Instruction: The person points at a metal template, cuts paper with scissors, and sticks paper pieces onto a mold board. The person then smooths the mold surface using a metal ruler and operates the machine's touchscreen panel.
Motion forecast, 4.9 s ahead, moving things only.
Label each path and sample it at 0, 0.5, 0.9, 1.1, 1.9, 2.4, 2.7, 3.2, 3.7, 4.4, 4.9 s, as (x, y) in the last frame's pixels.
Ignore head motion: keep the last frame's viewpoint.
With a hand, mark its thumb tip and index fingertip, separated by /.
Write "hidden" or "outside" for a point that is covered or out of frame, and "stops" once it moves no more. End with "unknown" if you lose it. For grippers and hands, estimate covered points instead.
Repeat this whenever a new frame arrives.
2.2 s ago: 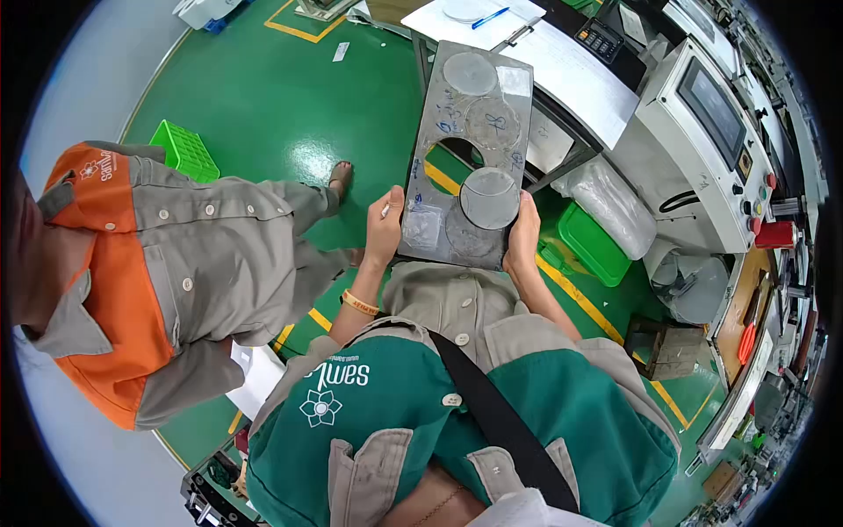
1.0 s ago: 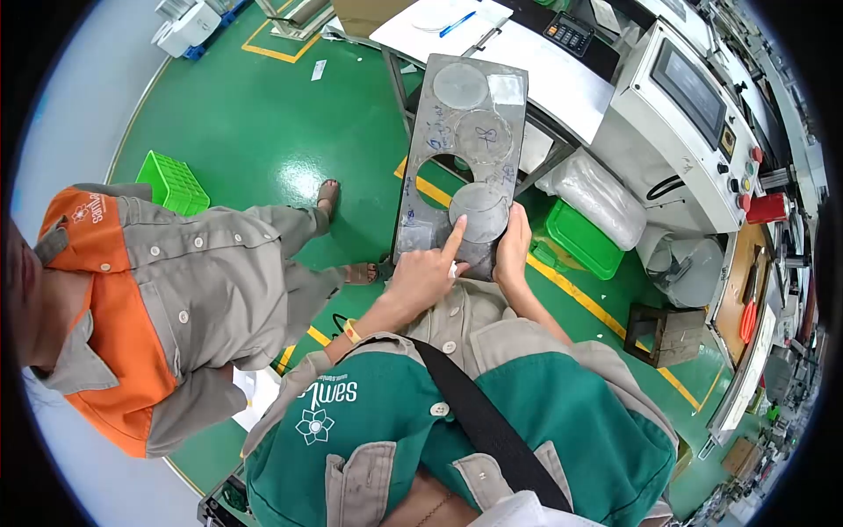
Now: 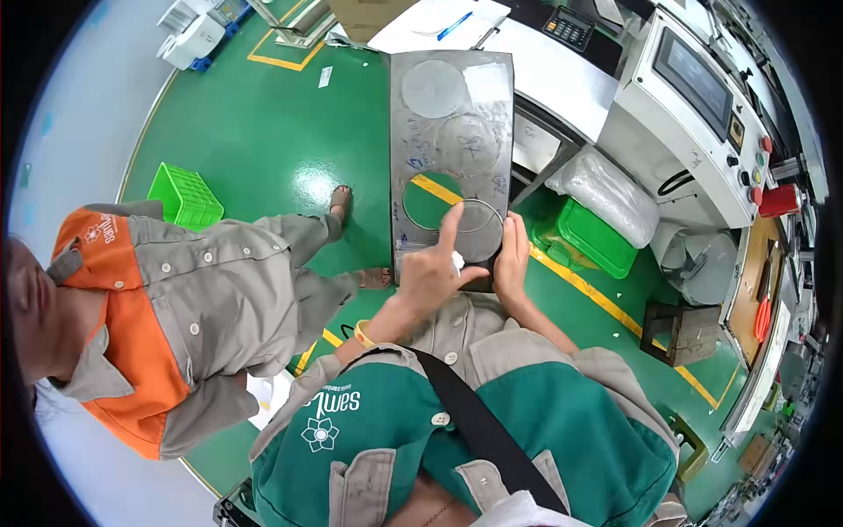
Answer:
crumpled white paper scrap: (458, 261) (475, 290) (476, 289) (478, 289) (462, 279) (463, 281) (464, 280) (463, 285) (464, 292) stops
left hand: (488, 275)/(453, 204) (487, 287)/(482, 235) (488, 287)/(485, 233) (487, 287)/(485, 233) (479, 277)/(464, 228) (475, 278)/(465, 230) (474, 278)/(465, 230) (474, 282)/(468, 229) (475, 290)/(475, 244) (471, 288)/(469, 240) (470, 288)/(469, 238)

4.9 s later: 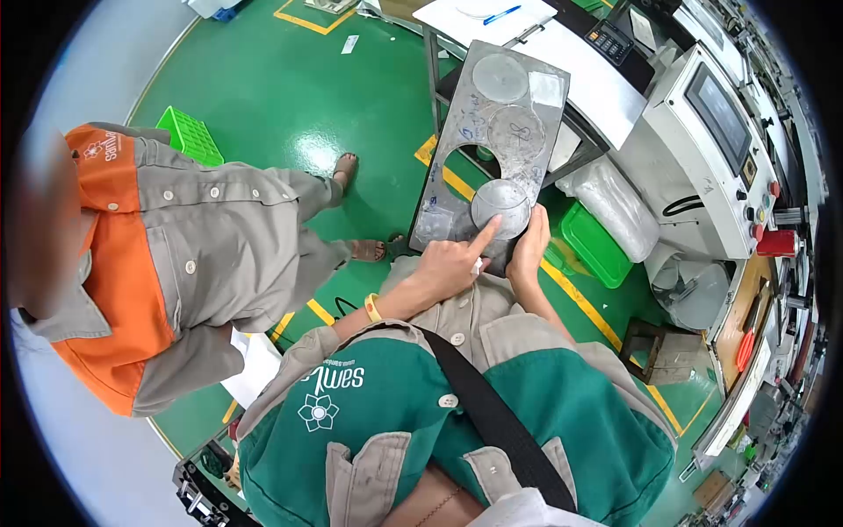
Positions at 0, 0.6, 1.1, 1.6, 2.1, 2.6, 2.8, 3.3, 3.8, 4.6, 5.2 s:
gray metal template with circles: (494, 150) (489, 149) (468, 141) (433, 144) (412, 168) (406, 139) (415, 133) (445, 110) (463, 97) (477, 90) (477, 90)
crumpled white paper scrap: (477, 266) (401, 248) (412, 263) (388, 267) hidden hidden hidden (398, 171) hidden hidden (571, 381)
left hand: (486, 266)/(496, 215) (383, 209)/(409, 217) (415, 227)/(415, 228) (387, 229)/(389, 234) (365, 243)/(367, 247) (362, 190)/(359, 201) (370, 183)/(367, 189) (414, 158)/(412, 176) (460, 275)/(473, 287) (426, 320)/(435, 308) (568, 355)/(573, 365)
right hand: (540, 208)/(524, 206) (536, 201)/(518, 199) (516, 189)/(501, 184) (502, 195)/(479, 197) (514, 195)/(496, 197) (450, 186)/(441, 177) (432, 187)/(434, 170) (462, 159)/(470, 146) (477, 106)/(482, 97) (446, 349)/(438, 337) (580, 389)/(578, 385)

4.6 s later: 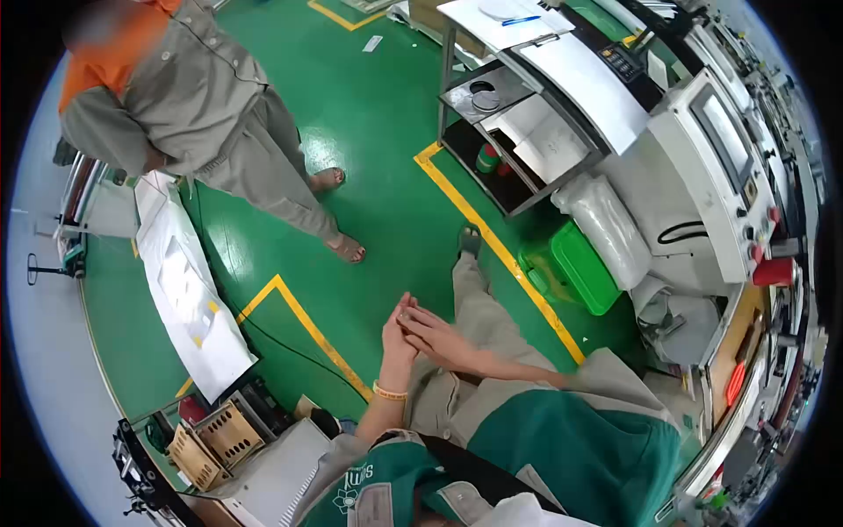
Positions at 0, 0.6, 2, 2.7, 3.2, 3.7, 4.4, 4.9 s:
crumpled white paper scrap: hidden (548, 396) hidden hidden (535, 427) (548, 427) (575, 488) (594, 511)
left hand: (394, 305)/(406, 295) (546, 367)/(552, 379) (543, 429)/(527, 390) (540, 432)/(521, 386) (545, 421)/(550, 396) (548, 417)/(557, 415) (576, 484)/(575, 475) (523, 395)/(509, 377)
right hand: (409, 335)/(403, 319) (558, 404)/(556, 398) (544, 442)/(542, 431) (534, 447)/(536, 424) (538, 430)/(542, 423) (546, 430)/(553, 428) (573, 494)/(579, 485) (596, 510)/(596, 507)

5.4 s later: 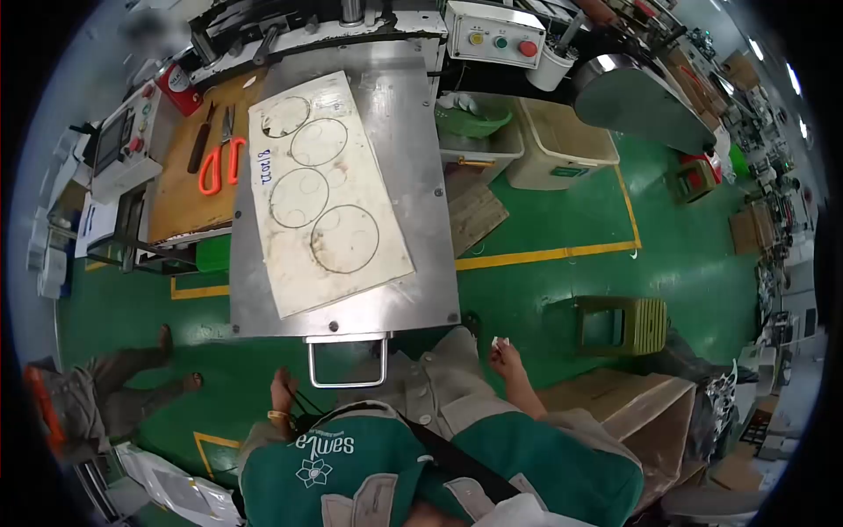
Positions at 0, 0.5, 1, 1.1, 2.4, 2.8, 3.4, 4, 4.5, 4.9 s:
crumpled white paper scrap: (499, 343) (514, 147) hidden hidden hidden hidden hidden hidden hidden hidden
orange-handled scissors: (224, 153) (224, 153) (224, 153) (224, 153) hidden (296, 124) (310, 57) (233, 28) (213, 11) outside
left hand: (291, 378)/(285, 366) (427, 447)/(420, 445) (433, 447)/(413, 454) (410, 456)/(391, 462) unknown
right hand: (499, 335)/(498, 335) (509, 148)/(510, 147) (492, 183)/(494, 195) (492, 200)/(495, 214) unknown

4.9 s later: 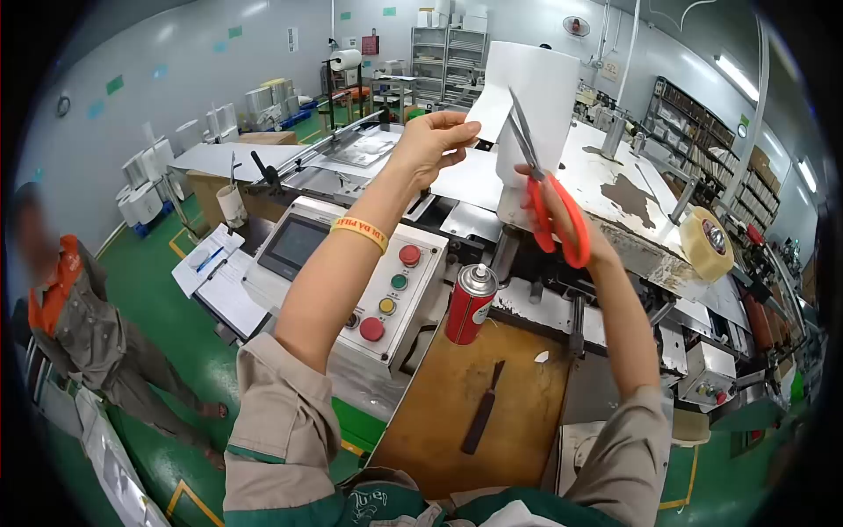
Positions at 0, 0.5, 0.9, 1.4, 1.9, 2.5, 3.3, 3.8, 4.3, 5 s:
orange-handled scissors: (544, 190) (577, 136) (580, 128) (646, 352) outside outside (623, 451) (539, 204) (530, 131) (533, 139)
white paper piece: (489, 113) (487, 114) (486, 115) (463, 316) (580, 408) (628, 441) hidden hidden hidden hidden
left hand: (479, 124)/(470, 120) (476, 124)/(470, 120) (478, 126)/(475, 123) (455, 303)/(460, 296) (579, 403)/(573, 400) (629, 451)/(632, 436) (519, 147)/(505, 129) (503, 91)/(492, 88) (498, 103)/(488, 101) (514, 89)/(508, 98)
right hand: (540, 180)/(520, 176) (544, 125)/(542, 142) (546, 115)/(546, 139) (604, 383)/(603, 311) outside outside (601, 476)/(604, 424) (525, 190)/(509, 180) (534, 95)/(498, 106) (535, 110)/(500, 110)

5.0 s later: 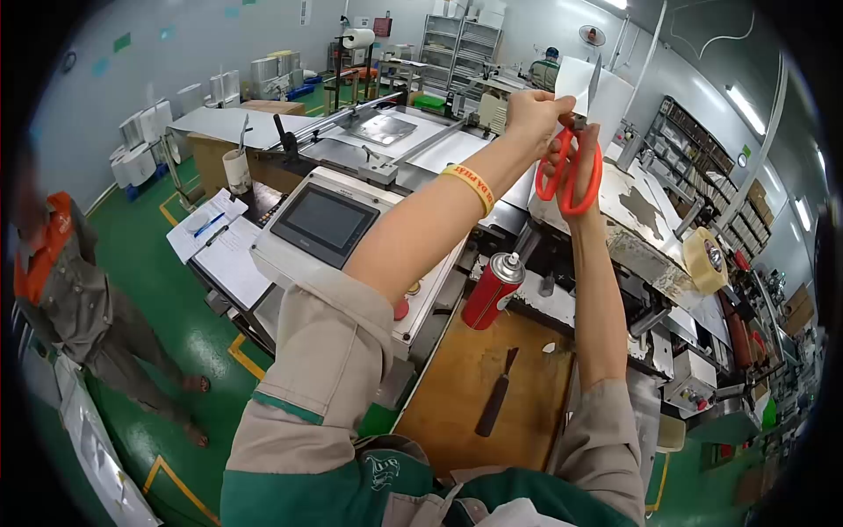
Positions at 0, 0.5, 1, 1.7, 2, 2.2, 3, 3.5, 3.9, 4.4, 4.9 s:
orange-handled scissors: (576, 145) (610, 206) (566, 388) (563, 473) (561, 506) outside (491, 478) (517, 440) stops
small white paper piece: (573, 84) (518, 148) (537, 333) (533, 442) (415, 474) (382, 447) (259, 498) outside outside outside outside
small white paper piece: hidden hidden hidden (559, 422) (559, 455) (501, 493) outside outside outside hidden outside
left hand: (575, 99)/(565, 105) (509, 169)/(502, 174) (533, 334)/(522, 332) (530, 442)/(519, 438) (413, 479)/(415, 464) (364, 488)/(367, 439) outside/(254, 490) outside outside outside outside
right hand: (596, 123)/(557, 115) (616, 204)/(589, 178) (576, 434)/(546, 370) (551, 496)/(553, 470) (533, 524)/(568, 493) outside/(525, 526) (475, 490)/(509, 473) outside outside unknown

